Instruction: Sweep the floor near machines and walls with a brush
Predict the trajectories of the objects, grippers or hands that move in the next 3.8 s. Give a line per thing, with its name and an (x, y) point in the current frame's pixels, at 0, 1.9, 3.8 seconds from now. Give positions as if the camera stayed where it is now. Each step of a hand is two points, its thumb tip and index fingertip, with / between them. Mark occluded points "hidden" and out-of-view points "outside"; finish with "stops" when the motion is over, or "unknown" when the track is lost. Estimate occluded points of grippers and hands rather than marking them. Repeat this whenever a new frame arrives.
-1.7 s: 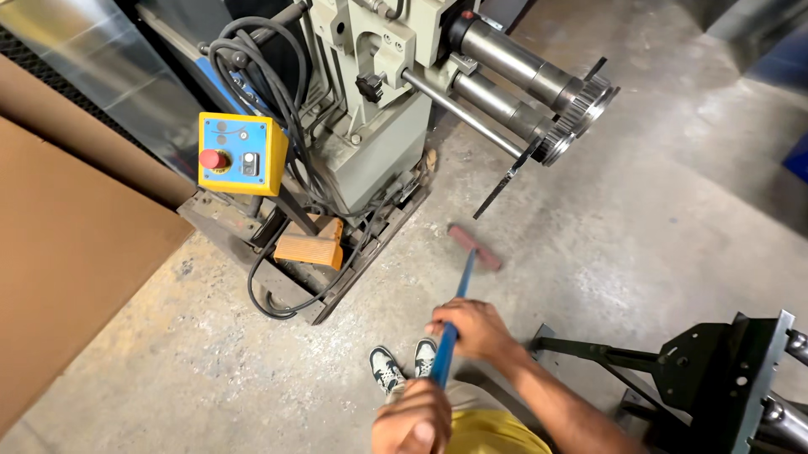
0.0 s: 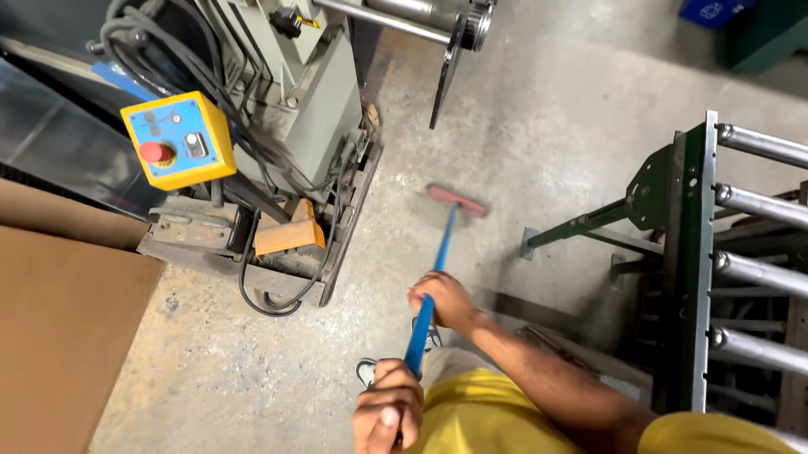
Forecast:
push broom with blue handle and red head: (439, 264) (465, 354) (314, 365)
left hand: (388, 407)/(404, 442) outside outside
right hand: (411, 295)/(428, 306) (429, 367)/(427, 376) (316, 385)/(328, 380)

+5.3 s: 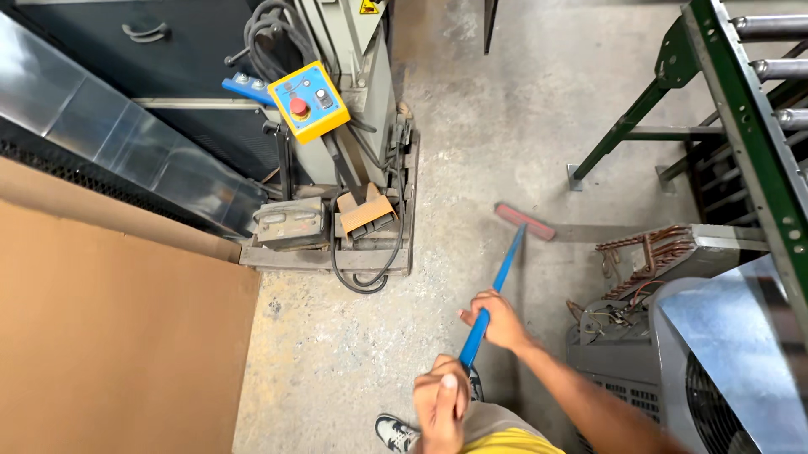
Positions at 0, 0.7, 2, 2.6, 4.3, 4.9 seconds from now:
push broom with blue handle and red head: (497, 285) (356, 422) (421, 422) outside outside outside
left hand: (449, 379)/(457, 420) outside outside outside outside outside
right hand: (458, 315)/(479, 324) (355, 424)/(374, 432) (400, 420)/(421, 430) outside outside outside

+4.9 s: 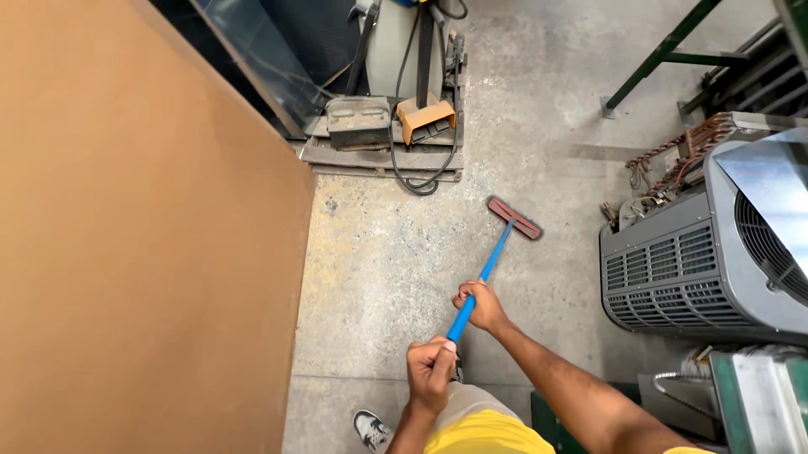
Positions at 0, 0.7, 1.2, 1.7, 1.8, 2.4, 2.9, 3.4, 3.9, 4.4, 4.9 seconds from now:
push broom with blue handle and red head: (485, 275) (341, 400) (476, 347) (527, 332) (524, 334) (419, 431) outside (507, 439) outside outside (428, 419)
left hand: (450, 340)/(442, 378) outside (404, 440)/outside (451, 388)/(452, 434) (442, 392)/(443, 440) outside outside outside outside outside outside
right hand: (453, 298)/(468, 303) (304, 403)/(327, 413) (431, 354)/(447, 369) (477, 346)/(497, 355) (474, 350)/(491, 359) (344, 446)/outside (429, 453)/outside (452, 429)/(467, 438) outside outside (414, 436)/(433, 427)

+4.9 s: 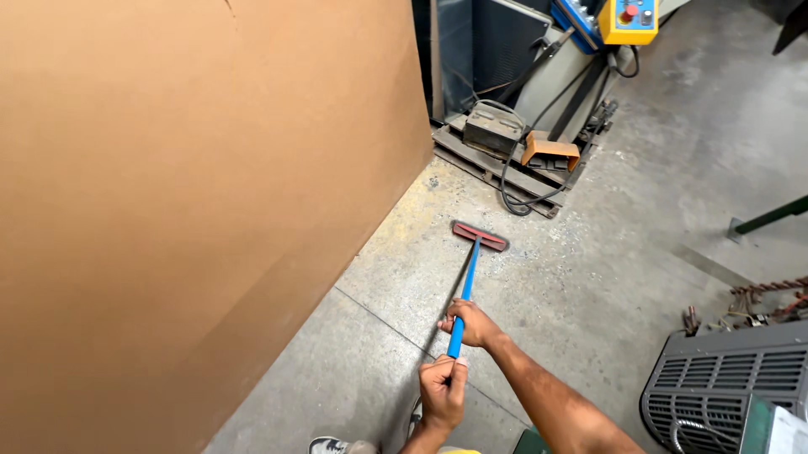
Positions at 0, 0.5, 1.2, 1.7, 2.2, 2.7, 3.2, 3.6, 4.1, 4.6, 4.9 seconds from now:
push broom with blue handle and red head: (466, 294) (422, 311) (431, 272) (414, 277) (265, 391) (348, 298) (333, 287) (127, 394) (100, 447) (279, 334) (285, 347)
left hand: (460, 358)/(450, 390) (437, 361)/(409, 407) (425, 331)/(407, 364) (415, 297)/(400, 341) (244, 416)/outside (340, 381)/(314, 409) (300, 331)/(283, 367) (21, 364)/outside (66, 430)/outside (222, 417)/(209, 453) (231, 414)/(219, 453)
right hand: (437, 322)/(455, 325) (398, 330)/(425, 346) (413, 292)/(430, 299) (405, 299)/(413, 298) (353, 338)/(363, 343) (349, 305)/(361, 313) (318, 314)/(330, 310) (160, 377)/(194, 370) (186, 366)/(211, 372) (272, 342)/(290, 351) (275, 355)/(291, 362)

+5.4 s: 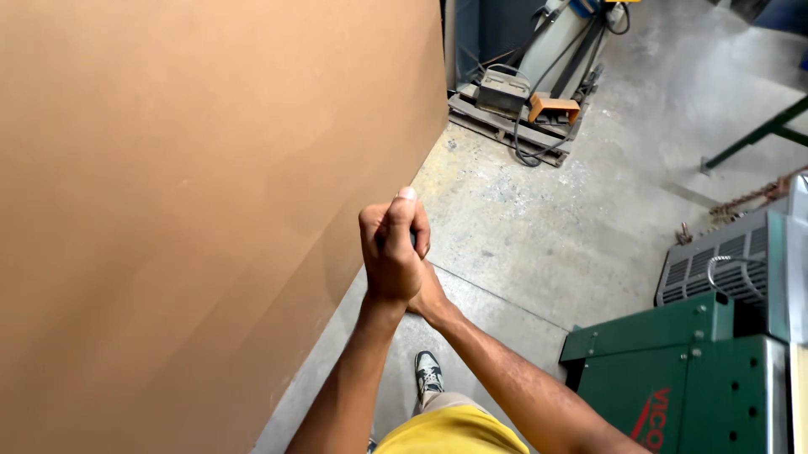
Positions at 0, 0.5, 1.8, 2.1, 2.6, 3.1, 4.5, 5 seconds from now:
push broom with blue handle and red head: (413, 240) (382, 307) (535, 294) (503, 285) (525, 224) (491, 264) (545, 308) (537, 293)
left hand: (414, 193)/(419, 258) (449, 287)/(440, 347) (618, 147)/(605, 207) (676, 188)/(642, 233) (559, 244)/(555, 274) (541, 241)/(550, 285) (579, 394)/(563, 427) (555, 358)/(551, 382)
right hand: (404, 266)/(410, 281) (414, 288)/(425, 299) (501, 238)/(503, 249) (512, 238)/(512, 246) (501, 246)/(503, 249) (482, 277)/(493, 279) (486, 312)/(503, 321) (484, 312)/(500, 319)

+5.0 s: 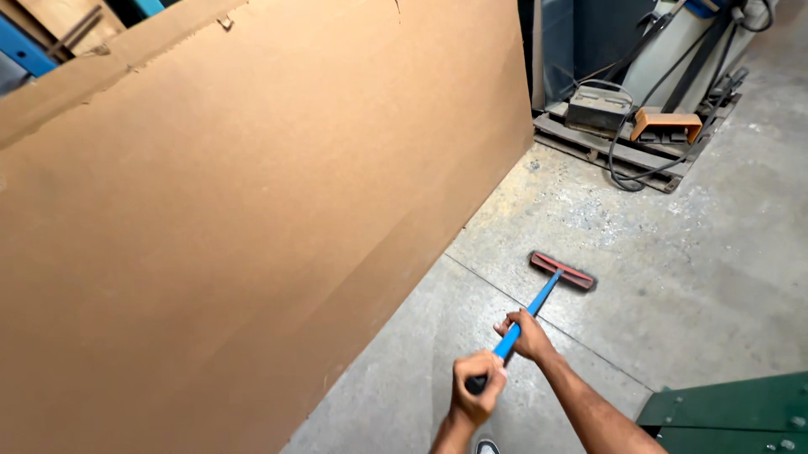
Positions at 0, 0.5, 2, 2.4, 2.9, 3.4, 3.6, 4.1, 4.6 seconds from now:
push broom with blue handle and red head: (532, 309) (474, 369) (443, 341) (349, 369) outside (466, 384) (416, 396) (359, 424) (527, 381)
left hand: (504, 365)/(495, 387) (469, 270)/(460, 309) (448, 338)/(440, 369) (306, 412)/(293, 453) outside (410, 440)/outside (363, 412)/(359, 427) (252, 442)/outside (443, 447)/outside
right hand: (493, 325)/(509, 335) (478, 311)/(482, 311) (477, 331)/(471, 329) (440, 388)/(441, 385) (427, 403)/(433, 403) (450, 386)/(465, 396) (420, 391)/(426, 391) (374, 423)/(393, 434) (495, 390)/(511, 408)

